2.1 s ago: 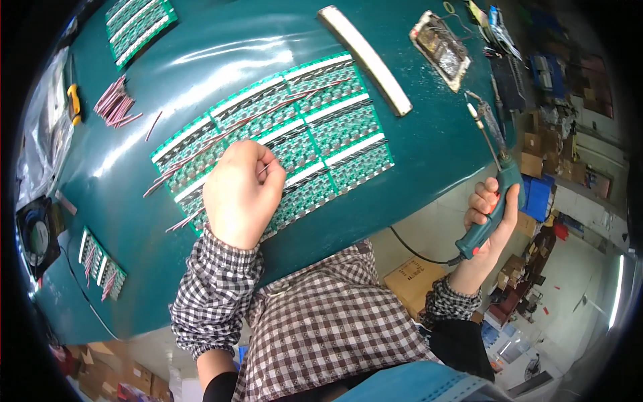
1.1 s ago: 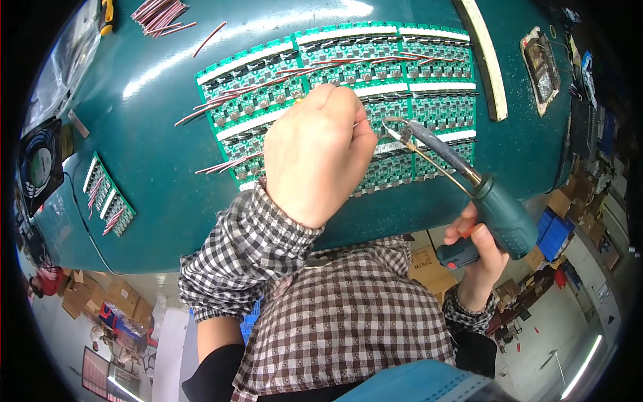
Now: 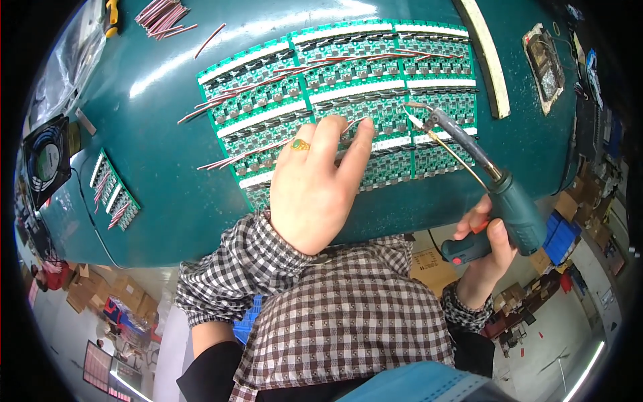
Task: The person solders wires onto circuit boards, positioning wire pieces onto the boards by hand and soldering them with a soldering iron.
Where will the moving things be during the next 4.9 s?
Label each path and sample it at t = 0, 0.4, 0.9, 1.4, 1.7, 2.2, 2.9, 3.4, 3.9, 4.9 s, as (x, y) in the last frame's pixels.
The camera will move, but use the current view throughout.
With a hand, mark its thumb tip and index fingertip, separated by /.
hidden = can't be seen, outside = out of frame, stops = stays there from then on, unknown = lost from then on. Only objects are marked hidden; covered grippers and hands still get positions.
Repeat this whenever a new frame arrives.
teal soldering gun: (510, 201) (511, 201) (499, 198) (580, 261) (575, 205) (543, 204) (498, 205) (489, 205) stops
short red and white wire: (353, 123) (356, 122) (356, 119) (320, 124) (330, 123) (347, 120) hidden hidden hidden hidden
left hand: (345, 164)/(365, 127) (345, 159)/(369, 126) (347, 123)/(345, 118) (329, 129)/(326, 125) (341, 123)/(336, 119) (350, 121)/(346, 117) stops
right hand: (493, 224)/(483, 201) (494, 223)/(484, 201) (483, 220)/(471, 202) (572, 251)/(569, 229) (565, 198)/(562, 190) (540, 214)/(522, 198) (480, 228)/(470, 208) (463, 229)/(462, 205) (459, 231)/(461, 203) (455, 232)/(459, 203)

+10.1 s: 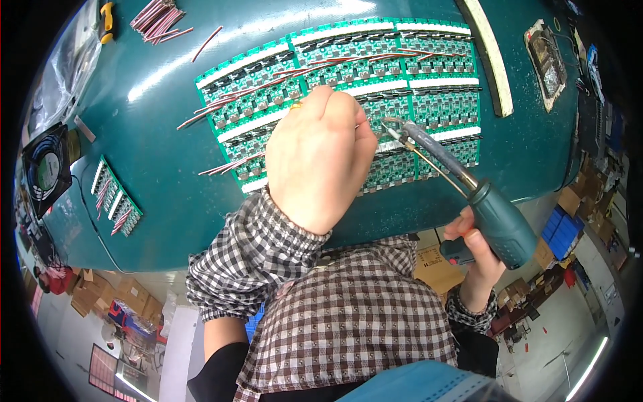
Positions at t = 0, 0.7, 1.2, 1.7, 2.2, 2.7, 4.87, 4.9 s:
teal soldering gun: (495, 211) (492, 213) (492, 215) (491, 217) (513, 206) (541, 148) (491, 231) (490, 232)
short red and white wire: (358, 126) hidden hidden hidden hidden hidden (389, 157) (389, 161)
left hand: (357, 127)/(352, 122) (361, 126)/(354, 122) (360, 130)/(353, 126) (360, 126)/(355, 121) (360, 127)/(354, 122) (357, 184)/(374, 155) (366, 149)/(375, 141) (368, 150)/(377, 143)
right hand: (468, 234)/(463, 210) (462, 234)/(463, 206) (461, 235)/(461, 208) (460, 236)/(464, 205) (491, 228)/(488, 196) (542, 166)/(522, 126) (467, 252)/(458, 212) (467, 253)/(458, 212)

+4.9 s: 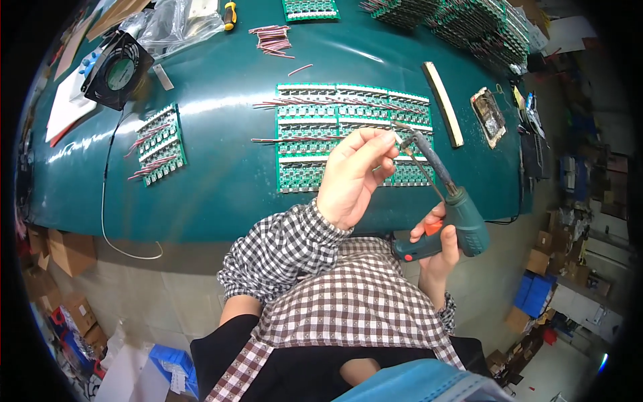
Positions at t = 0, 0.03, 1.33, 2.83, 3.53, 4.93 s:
teal soldering gun: (462, 211) (462, 212) (541, 246) (551, 299) (585, 337) (477, 159)
short red and white wire: (396, 145) (395, 148) hidden hidden hidden (422, 176)
left hand: (385, 137)/(388, 138) (386, 138)/(388, 140) (269, 37)/(265, 38) (360, 31)/(357, 26) (279, 26)/(277, 27) (416, 183)/(413, 177)
right hand: (449, 228)/(436, 208) (449, 229)/(436, 208) (546, 242)/(535, 229) (559, 292)/(556, 281) unknown

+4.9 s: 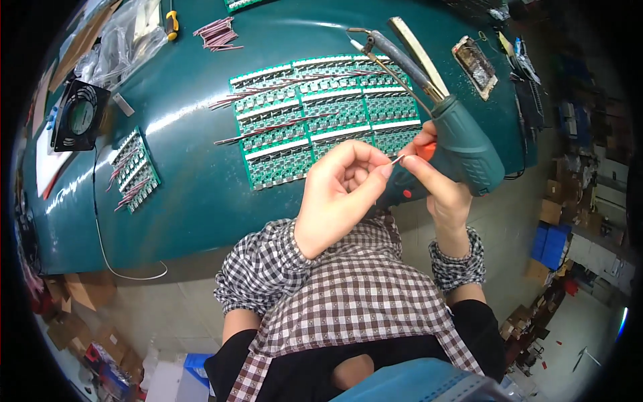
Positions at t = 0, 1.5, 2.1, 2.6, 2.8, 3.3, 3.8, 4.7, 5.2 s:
teal soldering gun: (460, 133) (480, 175) (476, 179) (466, 187) (461, 187) (455, 183) stops
short red and white wire: (394, 162) (315, 137) (333, 134) (333, 140) (333, 139) (333, 135) stops
left hand: (387, 172)/(383, 165) (325, 135)/(318, 130) (337, 134)/(332, 129) stops
right hand: (408, 163)/(424, 122) (476, 194)/(452, 170) (470, 197)/(448, 178) (453, 206)/(440, 184) (449, 204)/(435, 186) (443, 201)/(429, 185) (440, 202)/(428, 185) stops

